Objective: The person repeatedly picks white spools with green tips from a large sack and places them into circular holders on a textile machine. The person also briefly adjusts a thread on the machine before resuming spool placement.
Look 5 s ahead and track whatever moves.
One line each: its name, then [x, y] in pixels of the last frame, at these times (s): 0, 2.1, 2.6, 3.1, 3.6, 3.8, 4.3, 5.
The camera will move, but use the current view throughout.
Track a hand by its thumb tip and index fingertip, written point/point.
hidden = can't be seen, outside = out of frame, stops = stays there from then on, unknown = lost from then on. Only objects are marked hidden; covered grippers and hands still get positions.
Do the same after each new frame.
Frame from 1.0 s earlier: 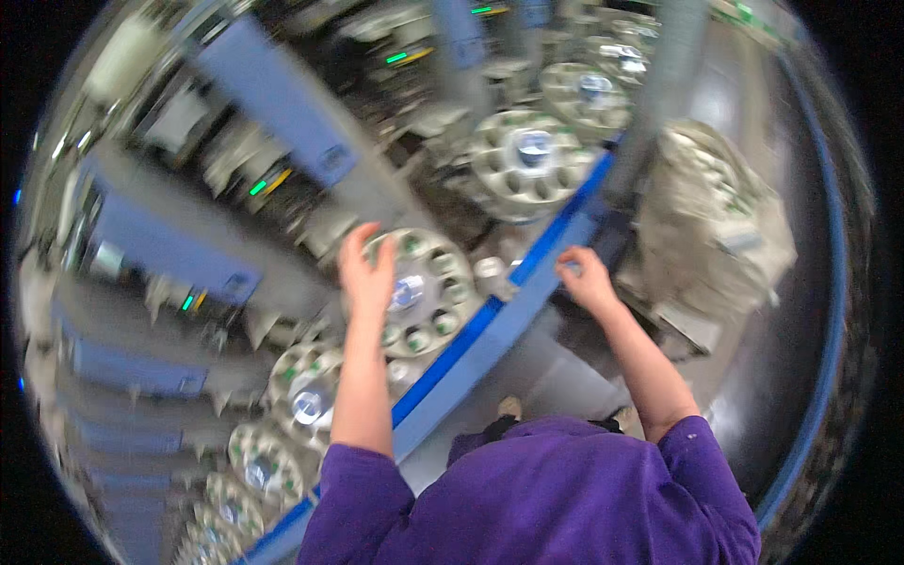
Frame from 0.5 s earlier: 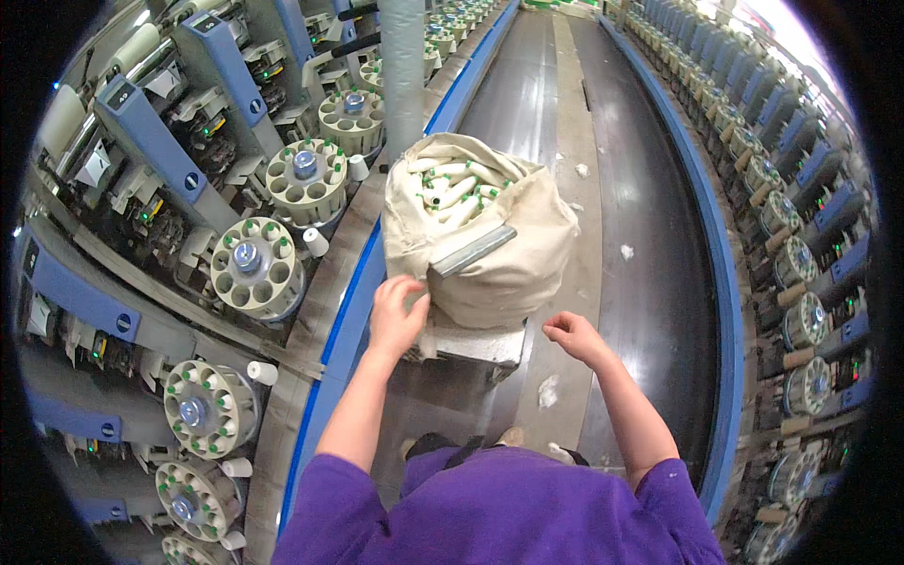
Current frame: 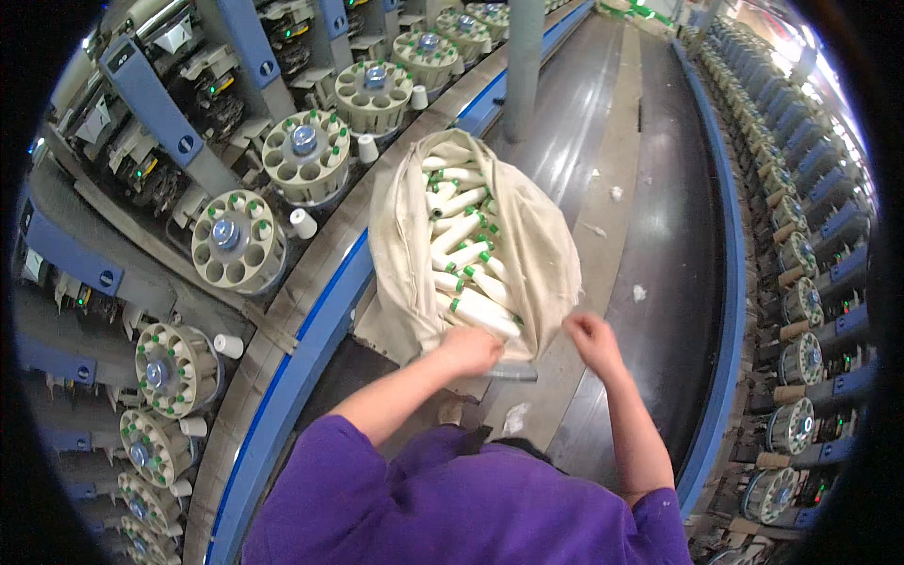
large beige sack of spools on a cart: [473, 254] [469, 202] [443, 252] stops
bunch of white green-tipped spools: hidden [557, 164] [514, 133] [448, 90] [394, 109] [372, 112] [375, 109] [363, 121]
left hand: [496, 353]/[489, 352] [544, 132]/[541, 136] [483, 105]/[488, 100] [422, 65]/[414, 66] [369, 92]/[362, 92] [352, 93]/[343, 99] [358, 89]/[340, 85] [358, 94]/[334, 98]
right hand: [566, 324]/[569, 323] [571, 124]/[572, 141] [529, 95]/[519, 115] [499, 32]/[490, 46] [415, 61]/[422, 68] [390, 52]/[398, 55] [367, 60]/[368, 72] [376, 97]/[371, 114]

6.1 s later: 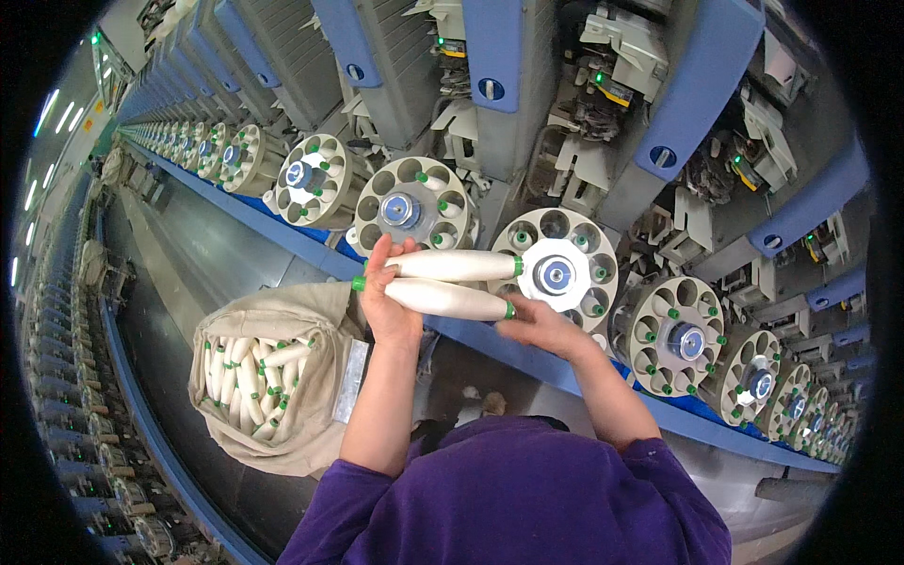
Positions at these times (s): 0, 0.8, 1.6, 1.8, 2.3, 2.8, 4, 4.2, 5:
bunch of white green-tipped spools: [444, 282] [546, 311] [550, 323] hidden hidden hidden hidden hidden hidden
white green-tipped spool: hidden hidden [535, 324] [538, 326] [456, 299] [494, 297] hidden hidden hidden
left hand: [392, 271]/[386, 237] [565, 301]/[556, 274] [490, 334]/[488, 321] [538, 345]/[542, 322] [391, 254]/[410, 260] [473, 266]/[470, 269] [249, 384]/[251, 384] [263, 358]/[255, 365] [270, 407]/[269, 390]
right hand: [503, 326]/[494, 313] [547, 271]/[554, 293] [564, 263]/[568, 259] [571, 276]/[575, 268] [503, 338]/[505, 337] [619, 272]/[618, 296] [300, 354]/[304, 345] [309, 334]/[313, 328] [429, 314]/[433, 313]

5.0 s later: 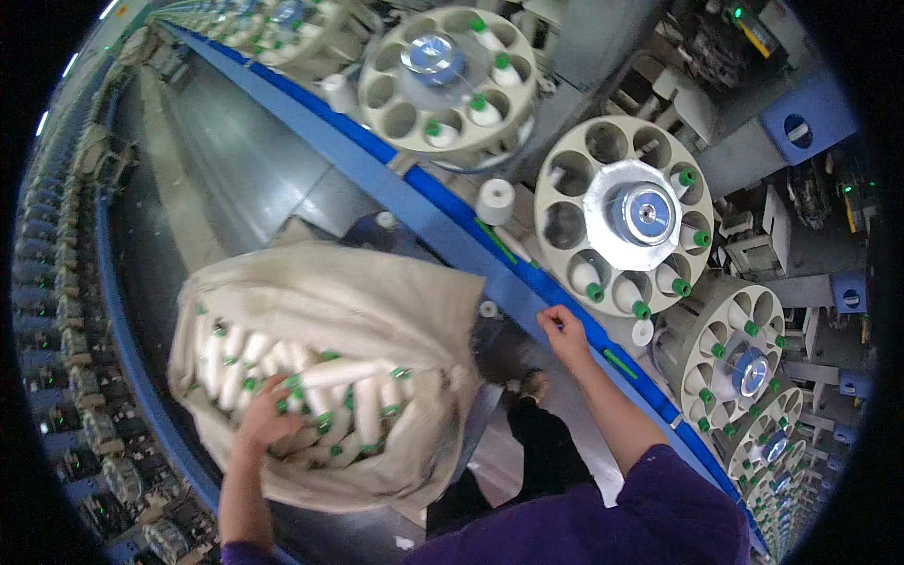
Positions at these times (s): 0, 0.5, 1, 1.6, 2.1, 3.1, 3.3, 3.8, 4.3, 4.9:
bunch of white green-tipped spools: [290, 410] [285, 412] [280, 415] [381, 468] [534, 382] [621, 255] [616, 253] [556, 195] [551, 233] [556, 230]
white green-tipped spool: [514, 246] [562, 293] [522, 292] [529, 346] [571, 294] [647, 222] [641, 193] stops
left hand: [297, 421]/[294, 390] [282, 437]/[253, 403] [274, 412]/[271, 387] [341, 406]/[378, 387] [546, 333]/[565, 303] [621, 156]/[644, 182] [610, 154]/[627, 186] [515, 84]/[535, 102] [495, 130]/[512, 137] [541, 168]/[523, 154]
right hand: [541, 319]/[543, 317] [564, 316]/[573, 306] [553, 310]/[533, 327] [586, 412]/[537, 424] [615, 313]/[592, 288] [721, 195]/[709, 197] [785, 171]/[771, 171] [648, 268]/[634, 250] [720, 270]/[684, 262] [791, 307]/[782, 330]

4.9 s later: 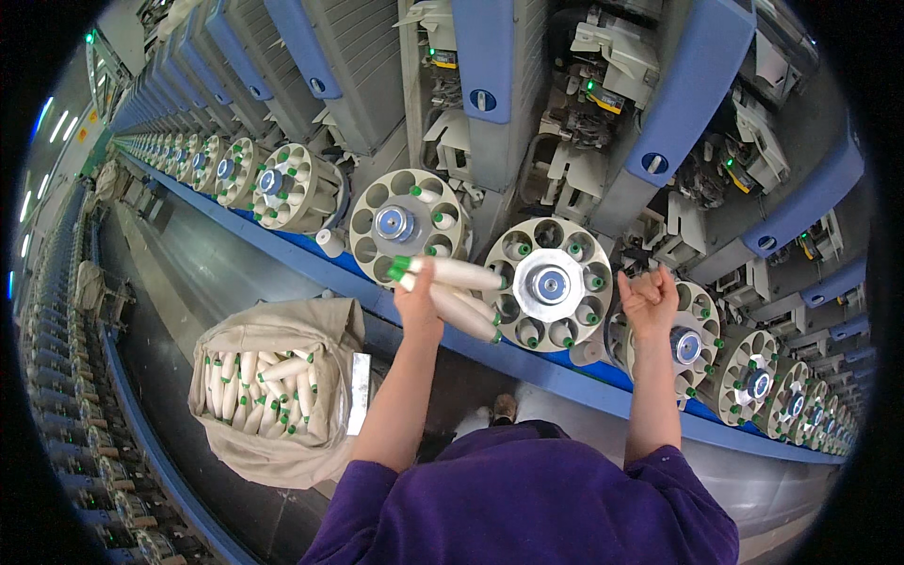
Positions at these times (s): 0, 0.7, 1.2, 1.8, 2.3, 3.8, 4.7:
bunch of white green-tipped spools: [452, 294] [444, 323] [465, 351] [472, 315] [481, 310] [446, 339] [492, 286]
left hand: [429, 262]/[421, 257] [427, 308]/[410, 277] [472, 327]/[469, 316] [491, 297]/[484, 277] [481, 324]/[472, 321] [425, 324]/[426, 330] [486, 293]/[472, 288]
right hand: [663, 266]/[662, 287] [615, 262]/[606, 284] [547, 281]/[549, 264] [568, 279]/[573, 267] [565, 298]/[555, 275] [540, 304]/[537, 318] [597, 375]/[591, 389]

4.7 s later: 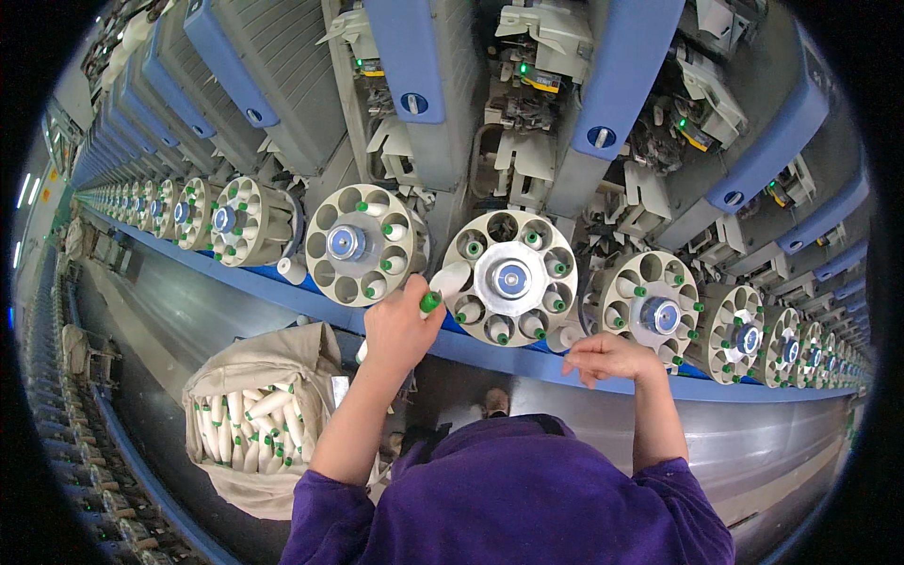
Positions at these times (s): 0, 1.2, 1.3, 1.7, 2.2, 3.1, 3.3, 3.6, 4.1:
bunch of white green-tipped spools: [445, 287] [370, 353] [347, 372] outside outside hidden hidden hidden hidden
white green-tipped spool: hidden hidden hidden [268, 400] [268, 400] [272, 396] [255, 346] [261, 331] [286, 217]
bunch of white green-tipped spools: hidden hidden hidden hidden hidden [236, 425] [210, 416] [249, 376] [276, 255]
left hand: [439, 295]/[425, 291] [334, 302]/[325, 294] [301, 334]/[290, 319] [246, 551]/[253, 555] [283, 563]/outside [232, 434]/[229, 427] [176, 389]/[187, 394] [208, 320]/[230, 307] [223, 223]/[244, 208]
right hand: [571, 359]/[569, 374] [501, 270]/[517, 282] [502, 274]/[519, 282] [532, 250]/[534, 241] [348, 360]/[348, 355] [290, 406]/[296, 394] [284, 381]/[280, 357] [288, 356]/[293, 332] [428, 182]/[425, 195]

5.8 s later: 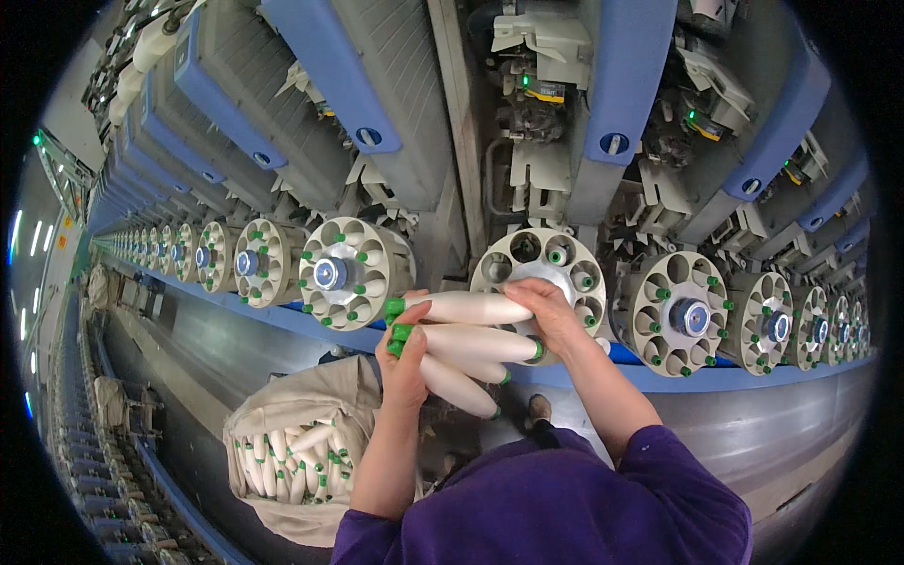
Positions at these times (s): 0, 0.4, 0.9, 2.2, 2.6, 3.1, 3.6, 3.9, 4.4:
bunch of white green-tipped spools: [459, 359] [454, 343] [447, 346] [405, 359] [416, 344] [422, 342] [473, 341] [527, 341] [541, 350]
left hand: [418, 332]/[426, 309] [434, 319]/[433, 297] [423, 319]/[426, 287] [345, 364]/[326, 333] [354, 350]/[340, 329] [359, 353]/[344, 329] [441, 321]/[430, 305] [547, 323]/[541, 309] [431, 296]/[444, 298]
right hand: [507, 288]/[504, 291] [526, 297]/[528, 312] [474, 309]/[468, 305] [531, 293]/[536, 310] [510, 335]/[513, 330] [500, 329]/[507, 334] [523, 330]/[539, 332] [549, 350]/[560, 350] [547, 294]/[549, 296]

